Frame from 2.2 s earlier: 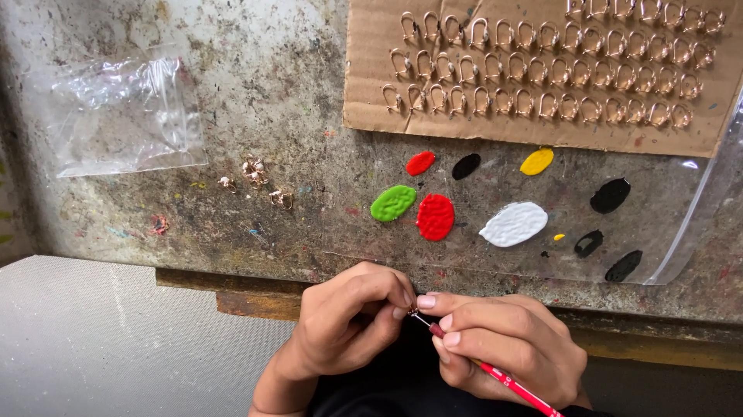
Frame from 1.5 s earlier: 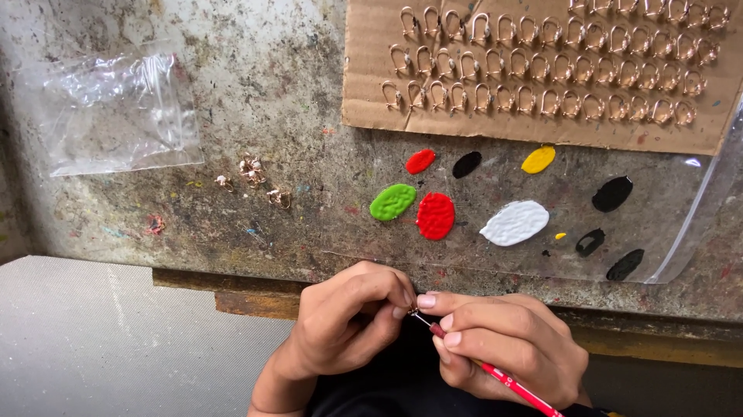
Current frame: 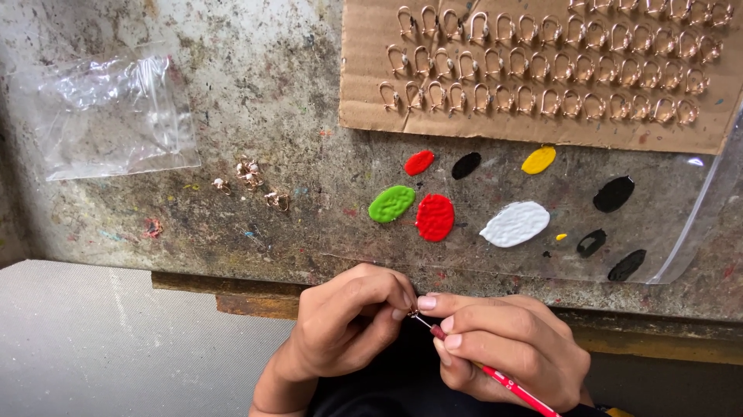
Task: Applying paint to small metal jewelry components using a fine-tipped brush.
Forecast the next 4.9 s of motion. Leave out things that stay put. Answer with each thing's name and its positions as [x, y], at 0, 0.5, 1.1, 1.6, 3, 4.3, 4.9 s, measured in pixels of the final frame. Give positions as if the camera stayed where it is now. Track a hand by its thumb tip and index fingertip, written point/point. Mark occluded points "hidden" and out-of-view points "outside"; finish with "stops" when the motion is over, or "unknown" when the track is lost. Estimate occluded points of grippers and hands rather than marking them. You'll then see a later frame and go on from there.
red fine-tipped paintbrush: [493, 372] [494, 372] [494, 374] [493, 375] [490, 375] [511, 380] [539, 403]
small gold metal jewelry piece: [414, 312] [413, 313] [412, 314] [413, 314] [412, 314] [413, 320] [415, 332]
left hand: [399, 302]/[401, 305] [398, 304]/[400, 305] [398, 304]/[400, 306] [398, 305]/[400, 305] [398, 304]/[399, 307] [399, 307]/[401, 309] [401, 321]/[398, 323]
right hand: [437, 339]/[452, 342] [439, 340]/[452, 343] [437, 340]/[452, 344] [436, 341]/[450, 344] [436, 339]/[449, 344] [457, 346]/[475, 347] [494, 362]/[521, 374]

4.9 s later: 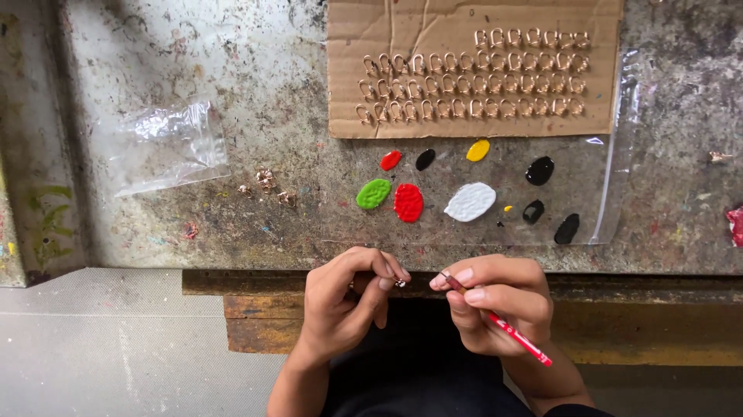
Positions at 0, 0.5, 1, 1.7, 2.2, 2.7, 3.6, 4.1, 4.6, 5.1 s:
red fine-tipped paintbrush: [496, 319] [625, 312] [646, 283] [643, 280] [632, 316] [473, 307] [466, 305] [593, 320] [633, 275] [628, 270]
right hand: [460, 295]/[479, 298] [588, 285]/[608, 288] [625, 253]/[628, 262] [621, 253]/[624, 262] [602, 301]/[619, 302] [429, 286]/[439, 288] [421, 285]/[433, 289] [548, 286]/[557, 291] [599, 241]/[601, 250] [596, 242]/[602, 250]

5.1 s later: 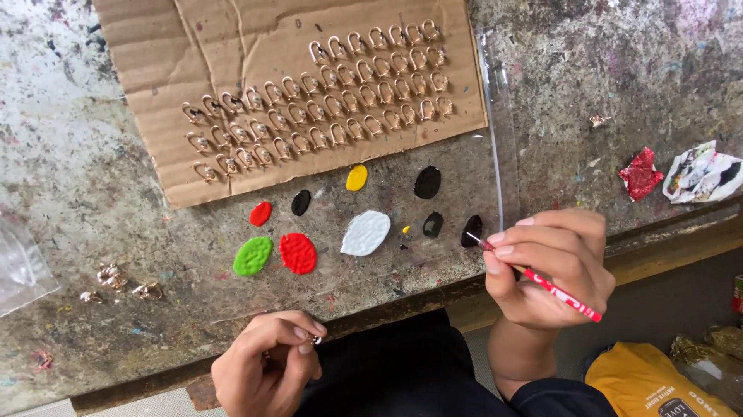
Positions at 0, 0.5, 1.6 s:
red fine-tipped paintbrush: [534, 276] [418, 375] [370, 366]
right hand: [497, 253]/[508, 255] [379, 384]/[383, 376] [319, 352]/[332, 353]

